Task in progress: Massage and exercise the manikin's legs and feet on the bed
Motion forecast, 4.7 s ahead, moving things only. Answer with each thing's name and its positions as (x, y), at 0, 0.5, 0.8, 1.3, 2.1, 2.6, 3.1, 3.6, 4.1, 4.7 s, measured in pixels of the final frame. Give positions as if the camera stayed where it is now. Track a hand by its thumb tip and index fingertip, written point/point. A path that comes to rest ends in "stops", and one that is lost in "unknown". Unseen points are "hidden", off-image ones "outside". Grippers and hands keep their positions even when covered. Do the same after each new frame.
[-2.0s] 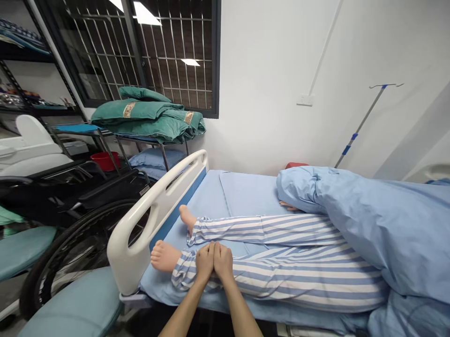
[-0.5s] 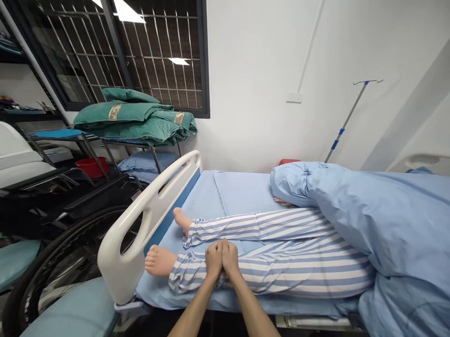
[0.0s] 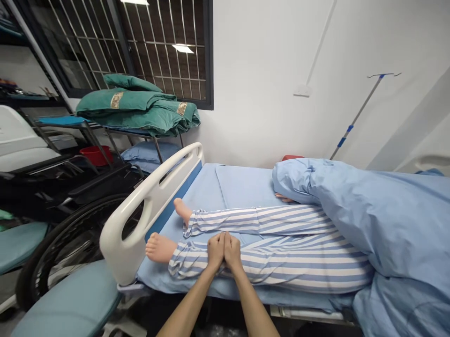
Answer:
left hand: (224, 231)/(223, 245) (225, 234)/(225, 247) (227, 235)/(227, 247) (233, 234)/(232, 247) (239, 236)/(237, 248) (239, 237)/(239, 249) (247, 237)/(246, 249) (248, 238)/(248, 250) (247, 240)/(247, 253) (252, 237)/(249, 249)
right hand: (227, 230)/(219, 244) (228, 229)/(222, 244) (230, 231)/(224, 246) (236, 231)/(229, 245) (242, 232)/(238, 246) (243, 232)/(242, 247) (250, 231)/(248, 246) (253, 232)/(248, 246) (251, 233)/(247, 247) (258, 233)/(257, 248)

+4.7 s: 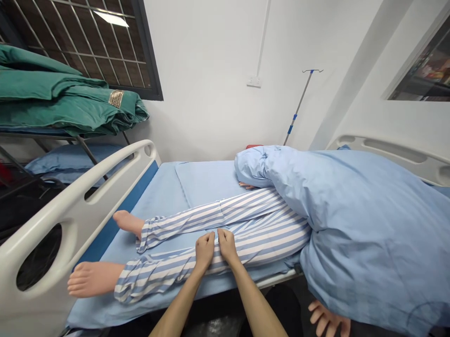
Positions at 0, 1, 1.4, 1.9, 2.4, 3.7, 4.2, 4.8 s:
left hand: (214, 232)/(211, 245) (223, 224)/(222, 239) (224, 226)/(226, 240) (230, 228)/(233, 240) (227, 230)/(232, 238) (242, 227)/(245, 238) (245, 227)/(249, 239) (253, 221)/(254, 233)
right hand: (219, 227)/(220, 241) (225, 227)/(220, 239) (227, 222)/(227, 234) (233, 225)/(231, 238) (232, 225)/(231, 238) (245, 224)/(244, 238) (250, 220)/(251, 235) (259, 221)/(256, 234)

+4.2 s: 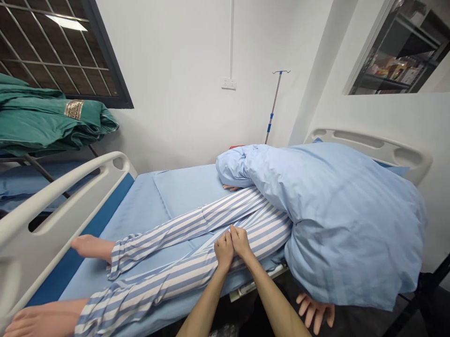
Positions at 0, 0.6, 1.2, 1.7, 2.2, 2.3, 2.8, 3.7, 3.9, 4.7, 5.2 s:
left hand: (227, 232)/(231, 243) (234, 224)/(236, 237) (235, 228)/(238, 240) (241, 221)/(244, 233) (243, 224)/(247, 235) (244, 225)/(248, 235) (245, 222)/(250, 228) (254, 215)/(260, 225) (254, 216)/(259, 225) (262, 214)/(265, 218) (265, 208)/(271, 219)
right hand: (229, 224)/(233, 239) (240, 224)/(238, 238) (238, 223)/(238, 236) (248, 218)/(246, 232) (248, 216)/(246, 228) (250, 216)/(247, 229) (248, 216)/(247, 226) (259, 209)/(260, 222) (257, 210)/(259, 222) (266, 206)/(268, 217) (274, 206)/(272, 215)

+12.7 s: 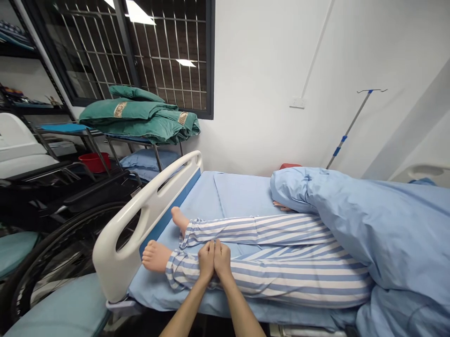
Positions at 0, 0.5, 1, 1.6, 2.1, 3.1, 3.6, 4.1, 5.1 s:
left hand: (213, 240)/(215, 252) (219, 242)/(218, 254) (220, 247)/(223, 257) (228, 244)/(227, 258) (226, 248)/(228, 257) (234, 242)/(233, 256) (235, 244)/(236, 257) (237, 244)/(237, 257) (243, 245)/(242, 258)
right hand: (217, 237)/(210, 253) (222, 240)/(214, 251) (224, 239)/(219, 256) unknown

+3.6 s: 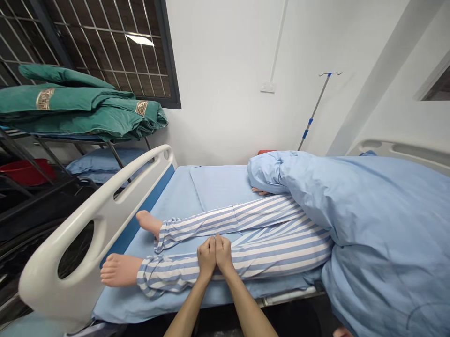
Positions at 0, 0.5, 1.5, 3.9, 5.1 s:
left hand: (213, 238)/(215, 250) (215, 237)/(216, 249) (221, 237)/(221, 250) (233, 234)/(234, 246) (234, 237)/(233, 248)

